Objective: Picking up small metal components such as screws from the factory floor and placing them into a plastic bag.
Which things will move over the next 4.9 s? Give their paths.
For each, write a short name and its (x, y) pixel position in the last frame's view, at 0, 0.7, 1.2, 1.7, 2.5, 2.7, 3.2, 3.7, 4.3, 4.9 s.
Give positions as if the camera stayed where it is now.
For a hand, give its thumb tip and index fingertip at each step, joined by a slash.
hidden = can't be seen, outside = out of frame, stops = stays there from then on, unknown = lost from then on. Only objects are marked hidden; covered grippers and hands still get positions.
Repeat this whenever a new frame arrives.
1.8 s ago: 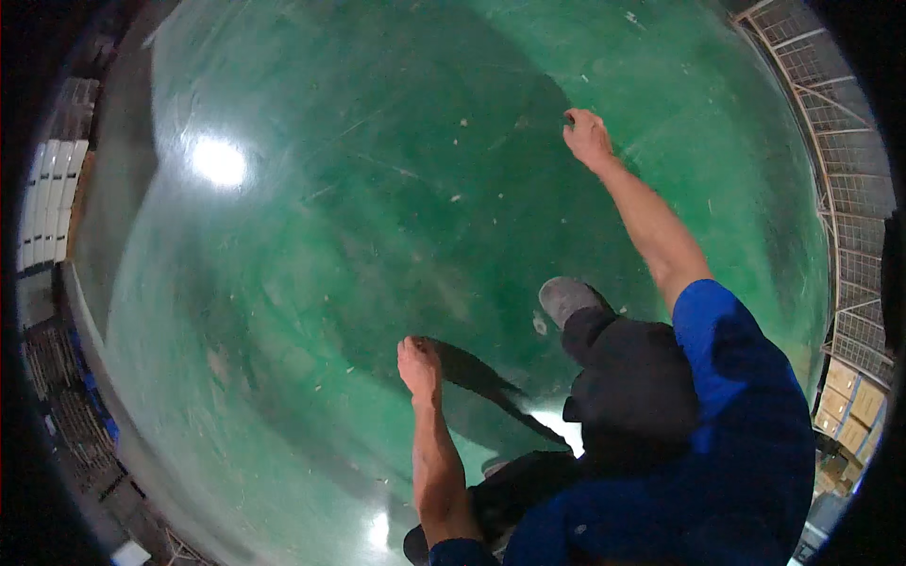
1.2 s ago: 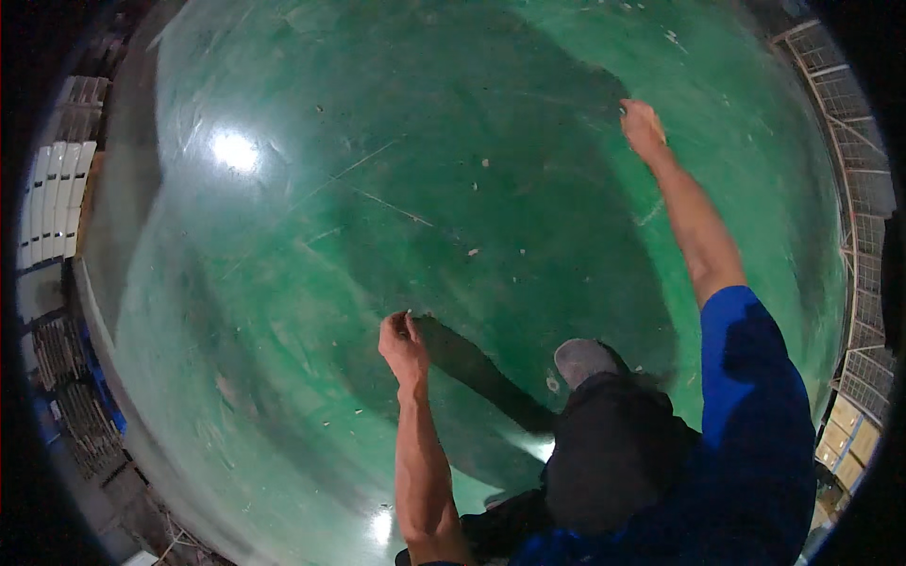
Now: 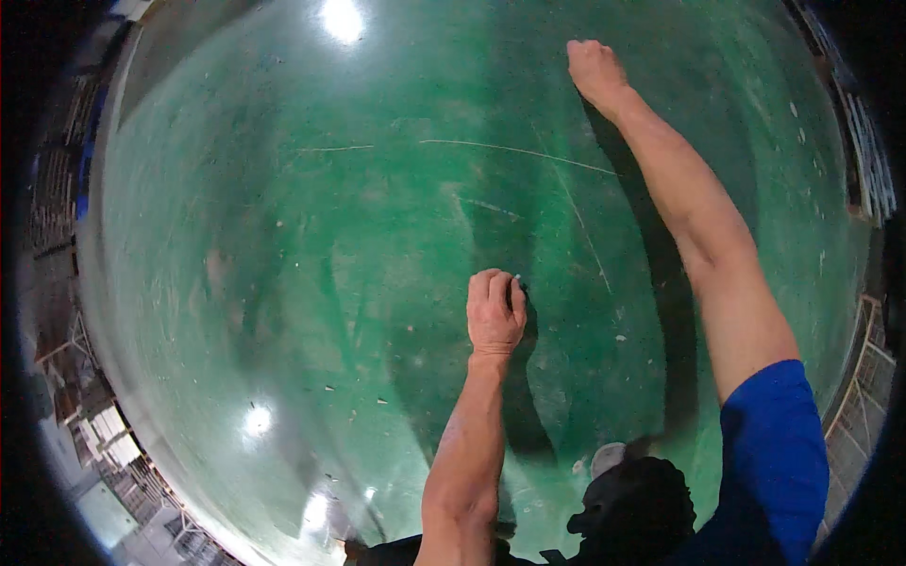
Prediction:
handful of small metal screws: (512, 286) (493, 303) (400, 515) (393, 503) (351, 503) (340, 493) (343, 493) (343, 468) (340, 475) (334, 459)
left hand: (514, 281)/(509, 277) (496, 302)/(498, 305) (394, 505)/(405, 509) (375, 493)/(390, 502) (342, 496)/(352, 496) (337, 487)/(336, 489) (330, 489)/(332, 487) (342, 465)/(338, 461) (329, 471)/(334, 469) (333, 457)/(333, 455)
right hand: (581, 58)/(578, 58) (586, 340)/(588, 328) (417, 544)/(404, 551) (369, 478)/(369, 474) (357, 505)/(354, 501) (375, 501)/(373, 496) (435, 492)/(430, 482) (449, 498)/(446, 483) (452, 492)/(451, 479) (451, 503)/(454, 487)

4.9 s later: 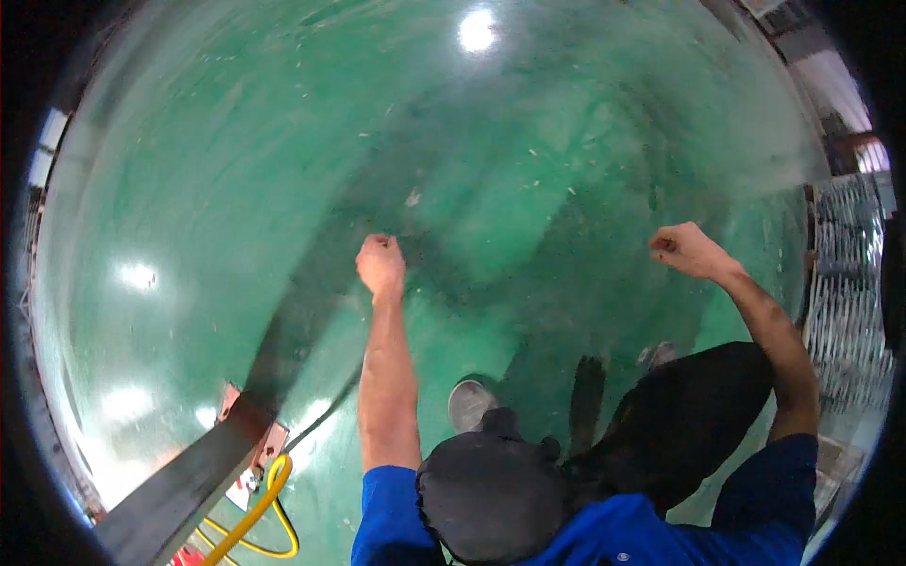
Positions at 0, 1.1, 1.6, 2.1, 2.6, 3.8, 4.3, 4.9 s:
handful of small metal screws: (382, 245) (383, 264) (358, 236) (418, 170) hidden (358, 145) (364, 137) (371, 128)
left hand: (393, 238)/(384, 241) (372, 231)/(386, 230) (383, 222)/(375, 234) (433, 165)/(414, 167) (409, 168)/(404, 175) (362, 143)/(356, 140) (343, 146)/(348, 149) (383, 122)/(372, 123)
right hand: (658, 255)/(657, 247) (583, 196)/(586, 185) (571, 196)/(567, 190) (539, 159)/(535, 154) (532, 155)/(530, 153) (498, 193)/(494, 191) (499, 197)/(493, 197) (497, 203)/(490, 204)

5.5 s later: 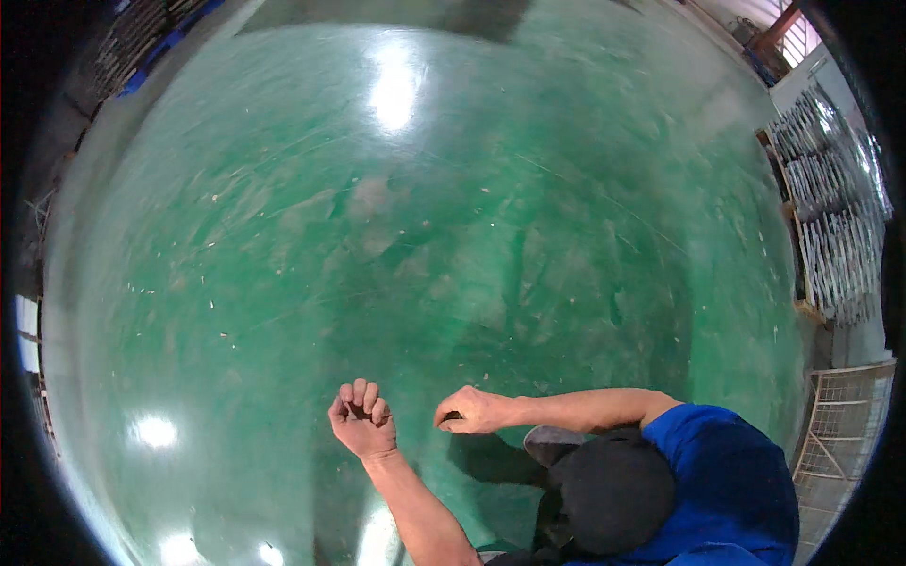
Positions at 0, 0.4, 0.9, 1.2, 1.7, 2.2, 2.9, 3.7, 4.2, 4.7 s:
handful of small metal screws: (360, 412) hidden hidden hidden hidden hidden (266, 377) hidden hidden hidden
left hand: (332, 392)/(348, 401) (277, 380)/(290, 371) (313, 547)/(314, 549) (280, 536)/(277, 538) (279, 531)/(280, 532) (229, 514)/(235, 510) (251, 349)/(258, 369) (382, 157)/(374, 172) (389, 169)/(382, 179) (391, 170)/(383, 180)
right hand: (448, 426)/(440, 422) (440, 395)/(436, 391) (451, 358)/(449, 357) (490, 363)/(491, 361) (496, 370)/(502, 370) (380, 403)/(389, 393) (401, 251)/(402, 249) (498, 110)/(502, 110) (488, 63)/(486, 60) (476, 63)/(476, 63)

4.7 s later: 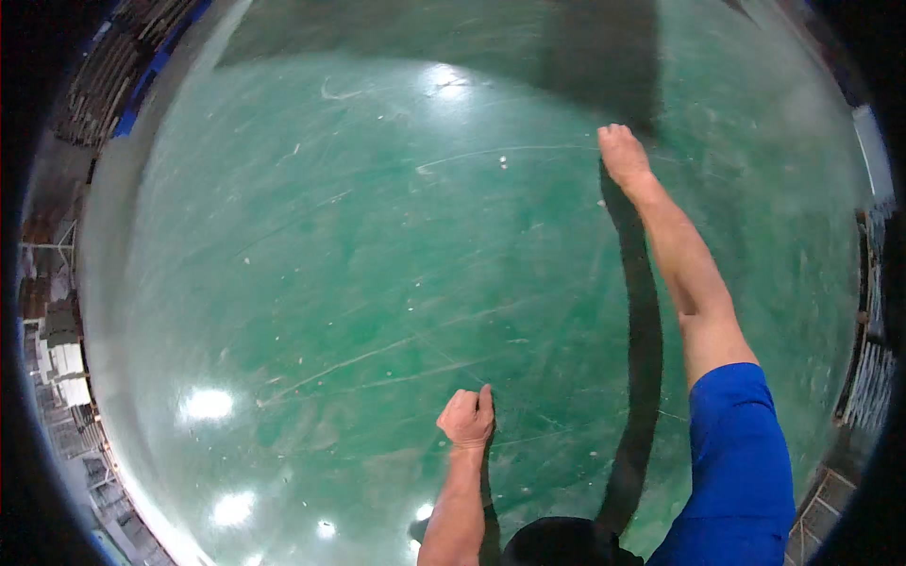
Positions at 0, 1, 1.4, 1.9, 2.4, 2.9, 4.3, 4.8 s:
handful of small metal screws: hidden hidden hidden (479, 446) (425, 529) (398, 564) (367, 550) (367, 550)
small metal screw: hidden hidden hidden (326, 529) (326, 529) (326, 529) (309, 501) (308, 493)
left hand: (486, 386)/(477, 407) (490, 387)/(481, 406) (496, 381)/(484, 399) (451, 423)/(477, 432) (396, 519)/(415, 523) (376, 551)/(389, 565) (353, 548)/(360, 549) (354, 548)/(360, 549)
right hand: (607, 142)/(606, 139) (612, 131)/(610, 129) (585, 191)/(580, 181) (497, 475)/(490, 471) outside outside (322, 500)/(317, 496) (314, 489)/(311, 485)

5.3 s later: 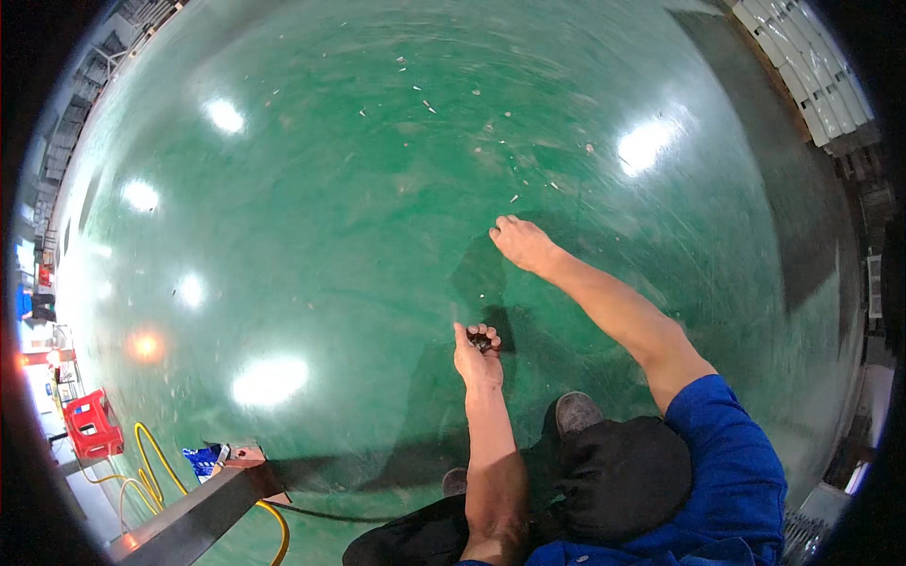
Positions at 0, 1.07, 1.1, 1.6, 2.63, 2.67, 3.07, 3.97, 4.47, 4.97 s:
handful of small metal screws: (480, 341) (475, 331) (470, 329) (476, 335) (458, 337) (454, 338) (413, 326) (324, 324) (329, 294) (355, 255)
small metal screw: (514, 200) (481, 276) (472, 295) hidden hidden hidden hidden hidden hidden hidden
left hand: (454, 326)/(474, 332) (446, 318)/(465, 318) (442, 318)/(460, 316) (454, 318)/(470, 329) (431, 325)/(452, 327) (425, 327)/(447, 329) (374, 314)/(392, 318) (297, 307)/(313, 313) (304, 280)/(323, 285) (331, 242)/(356, 240)
right hand: (507, 241)/(504, 235) (492, 275)/(492, 268) (482, 298)/(481, 290) (528, 196)/(519, 185) (461, 351)/(453, 345) (459, 347)/(451, 341) (395, 187)/(390, 183) (445, 118)/(445, 108) (441, 107)/(443, 104) (437, 103)/(443, 99)

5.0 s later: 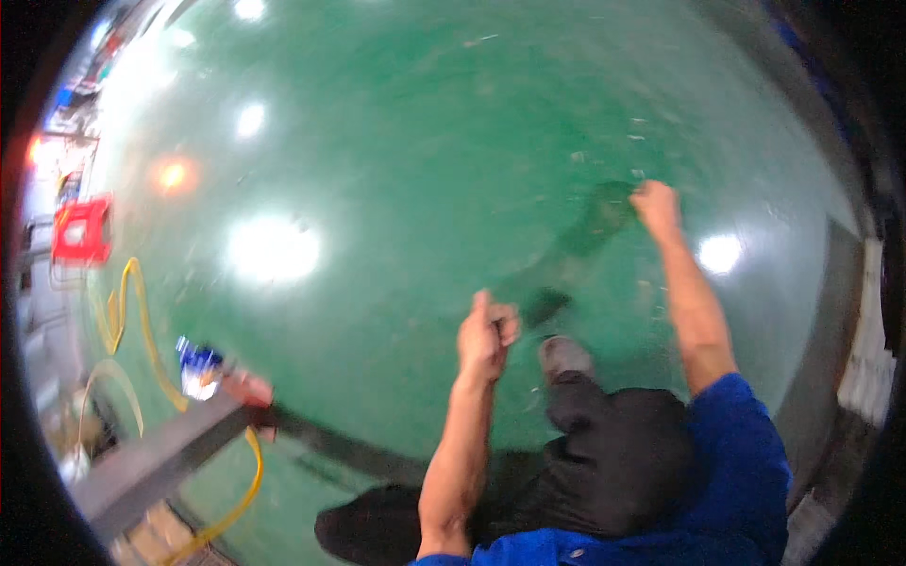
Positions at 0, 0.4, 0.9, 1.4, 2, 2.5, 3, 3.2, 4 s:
handful of small metal screws: (498, 327) (521, 298) (510, 316) (503, 322) (509, 315) (523, 279) (517, 297) (518, 299) (515, 304)
left hand: (481, 292)/(508, 312) (496, 277)/(518, 284) (489, 292)/(502, 305) (484, 296)/(499, 310) (488, 291)/(503, 302) (499, 259)/(513, 264) (499, 270)/(512, 283) (499, 273)/(513, 286) (495, 279)/(509, 292)
right hand: (643, 197)/(649, 195) (600, 240)/(599, 229) (622, 188)/(624, 176) (640, 161)/(638, 153) (625, 146)/(627, 146) (561, 211)/(557, 207) (644, 129)/(641, 126) (641, 131)/(641, 129) (580, 156)/(579, 155)

